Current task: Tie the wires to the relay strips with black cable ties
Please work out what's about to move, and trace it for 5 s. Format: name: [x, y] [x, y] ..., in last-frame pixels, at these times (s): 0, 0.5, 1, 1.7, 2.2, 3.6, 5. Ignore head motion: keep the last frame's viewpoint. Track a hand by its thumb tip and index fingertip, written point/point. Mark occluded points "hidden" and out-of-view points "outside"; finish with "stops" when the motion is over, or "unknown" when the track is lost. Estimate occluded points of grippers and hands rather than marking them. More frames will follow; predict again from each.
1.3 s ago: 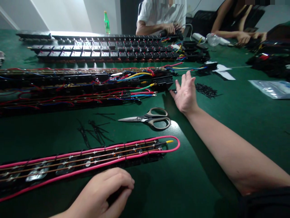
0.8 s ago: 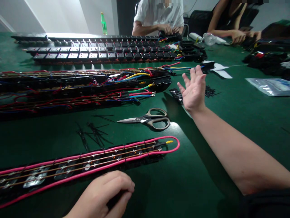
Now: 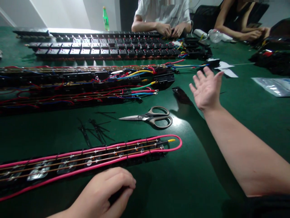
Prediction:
black relay strip with looped pink-red wire: [87, 160] [82, 160] [98, 156] [102, 155] [106, 157] stops
black cable tie: hidden hidden hidden hidden hidden [85, 133] [77, 125]
left hand: [126, 183]/[137, 187] [128, 189]/[134, 192] [110, 167]/[117, 160] [109, 158]/[111, 146] [111, 161]/[113, 152] [81, 128]/[82, 123] [71, 125]/[70, 126]
right hand: [224, 69]/[204, 63] [133, 155]/[124, 142] [137, 151]/[133, 139] [139, 150]/[135, 141] [136, 158]/[129, 146] [134, 155]/[130, 142] [133, 155]/[128, 143]

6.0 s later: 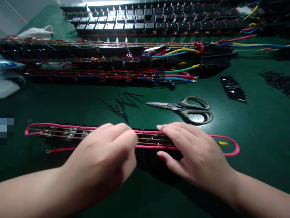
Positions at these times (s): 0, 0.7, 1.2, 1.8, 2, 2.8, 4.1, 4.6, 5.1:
right hand: [161, 146]/[158, 129] [168, 145]/[163, 147] [170, 141]/[166, 142] [171, 139]/[166, 140] [171, 139]/[167, 140] [171, 140]/[166, 141] [171, 141]/[167, 142] [170, 141]/[165, 141] [169, 147]/[162, 147]

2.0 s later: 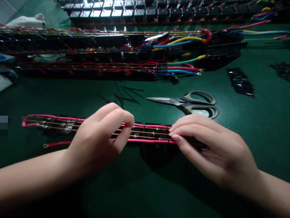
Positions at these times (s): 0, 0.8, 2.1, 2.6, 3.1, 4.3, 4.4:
black cable tie: hidden hidden hidden hidden [161, 144] [165, 156] [167, 156]
left hand: [126, 121]/[130, 127] [122, 112]/[129, 103] [137, 127]/[143, 113] [139, 131]/[140, 125] [141, 141]/[146, 140] [143, 140]/[138, 124] [143, 140]/[137, 125]
right hand: [175, 137]/[171, 138] [175, 137]/[170, 139] [174, 139]/[170, 139] [173, 139]/[169, 139] [172, 145]/[165, 146] [168, 157]/[161, 160] [169, 157]/[162, 160]

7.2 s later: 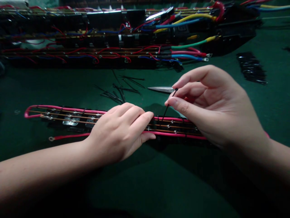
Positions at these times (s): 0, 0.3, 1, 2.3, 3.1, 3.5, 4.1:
black cable tie: [168, 105] [168, 106] [166, 107] [160, 120] [161, 130] [160, 128] [161, 125]
left hand: [153, 132]/[150, 115] [153, 133]/[151, 115] [154, 133]/[151, 115] [152, 134]/[150, 115] [161, 140]/[147, 117] [161, 135]/[143, 118] [159, 133]/[144, 119]
right hand: [165, 101]/[176, 90] [164, 101]/[175, 90] [164, 105]/[173, 94] [159, 113]/[162, 111] [160, 116]/[163, 116] [158, 119]/[159, 118] [159, 123]/[160, 120]

